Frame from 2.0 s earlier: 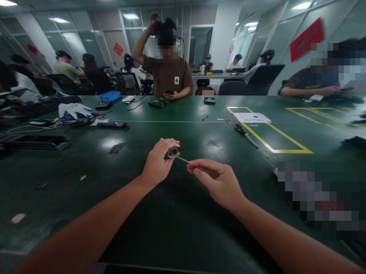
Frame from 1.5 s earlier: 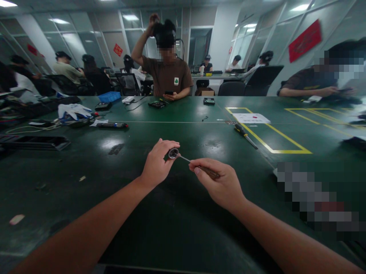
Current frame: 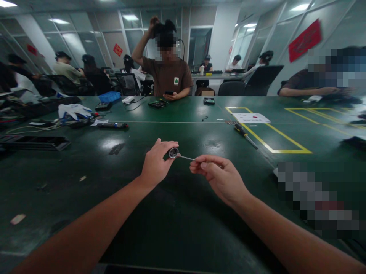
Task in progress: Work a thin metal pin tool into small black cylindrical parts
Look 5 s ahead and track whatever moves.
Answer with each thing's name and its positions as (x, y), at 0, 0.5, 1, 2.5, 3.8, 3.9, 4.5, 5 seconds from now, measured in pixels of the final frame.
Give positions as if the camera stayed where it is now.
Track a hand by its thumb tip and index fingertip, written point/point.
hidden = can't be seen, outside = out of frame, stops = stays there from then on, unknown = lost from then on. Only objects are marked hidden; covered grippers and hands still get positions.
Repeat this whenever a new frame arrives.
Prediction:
right hand: (198, 163)/(194, 160) (196, 165)/(191, 162) (199, 164)/(194, 159) (195, 165)/(187, 163) stops

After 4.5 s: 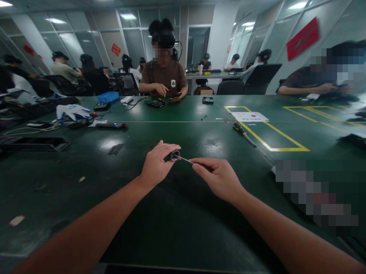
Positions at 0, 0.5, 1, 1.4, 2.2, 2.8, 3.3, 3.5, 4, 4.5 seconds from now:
thin metal pin tool with amber handle: (197, 164) (197, 164) (198, 163) (198, 164) (198, 163) (198, 164) (198, 163) (203, 152) (202, 159) (198, 159)
small black cylinder with silver rim: (174, 156) (175, 155) (174, 155) (176, 156) (175, 155) (176, 156) (174, 155) (170, 148) (173, 154) (176, 159)
left hand: (179, 156)/(181, 148) (180, 157)/(181, 149) (179, 157)/(181, 148) (180, 157)/(182, 149) (178, 156)/(180, 149) (179, 156)/(182, 150) (177, 155)/(180, 149) (175, 153)/(176, 145) (176, 156)/(177, 152) (179, 161)/(182, 157)
right hand: (194, 165)/(186, 162) (195, 164)/(187, 162) (197, 165)/(189, 164) (196, 164)/(189, 162) (198, 164)/(190, 164) (195, 164)/(189, 163) (198, 165)/(193, 163) (204, 159)/(205, 154) (201, 159)/(197, 155) (198, 162)/(194, 156)

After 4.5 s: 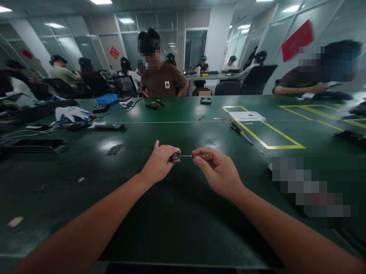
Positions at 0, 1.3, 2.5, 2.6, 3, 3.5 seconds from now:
thin metal pin tool with amber handle: (196, 156) (198, 155) (203, 151) (204, 150) (207, 147) (207, 148)
small black cylinder with silver rim: (175, 158) (178, 159) (172, 156) (171, 156) (180, 167) hidden
left hand: (178, 159)/(180, 155) (178, 160)/(182, 158) (174, 160)/(175, 155) (173, 161)/(175, 153) (181, 169)/(186, 165) (194, 173)/(190, 170)
right hand: (195, 158)/(192, 153) (199, 155)/(195, 154) (203, 150)/(200, 150) (204, 149)/(201, 148) (208, 145)/(205, 145) (208, 145)/(205, 145)

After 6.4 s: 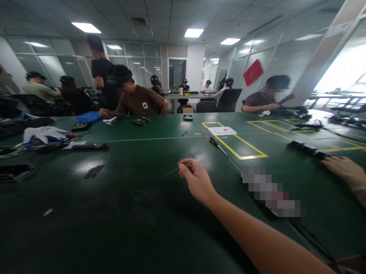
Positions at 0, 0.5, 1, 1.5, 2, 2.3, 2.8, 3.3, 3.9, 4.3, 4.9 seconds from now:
thin metal pin tool with amber handle: (179, 168) (180, 168) (180, 172) (181, 175) (172, 177) (171, 181) (171, 179) (173, 176) (170, 180) (170, 182) (169, 185)
small black cylinder with silver rim: hidden hidden hidden (152, 173) (153, 177) stops
right hand: (180, 164)/(178, 166) (181, 164)/(178, 165) (179, 165)/(179, 171) (178, 170)/(179, 174) (173, 179)/(170, 175) (171, 183)/(168, 180) (170, 180)/(167, 179) (172, 178)/(169, 176) (171, 183)/(166, 182) (170, 184)/(166, 183) (168, 187)/(163, 186)

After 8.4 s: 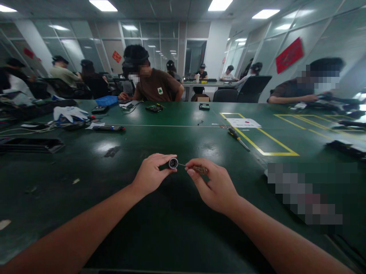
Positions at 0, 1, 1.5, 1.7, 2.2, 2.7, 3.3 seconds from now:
small black cylinder with silver rim: (172, 164) (174, 166) (170, 166) (170, 167) (170, 166) (169, 165) (163, 167)
left hand: (175, 168)/(178, 158) (177, 169)/(181, 161) (172, 171)/(176, 161) (173, 171)/(176, 160) (173, 170)/(176, 160) (173, 170)/(175, 159) (164, 170)/(169, 165)
right hand: (191, 170)/(186, 168) (187, 173)/(182, 171) (194, 161)/(191, 160) (188, 170)/(183, 168) (185, 174)/(180, 172) (186, 173)/(181, 172) (191, 165)/(188, 164)

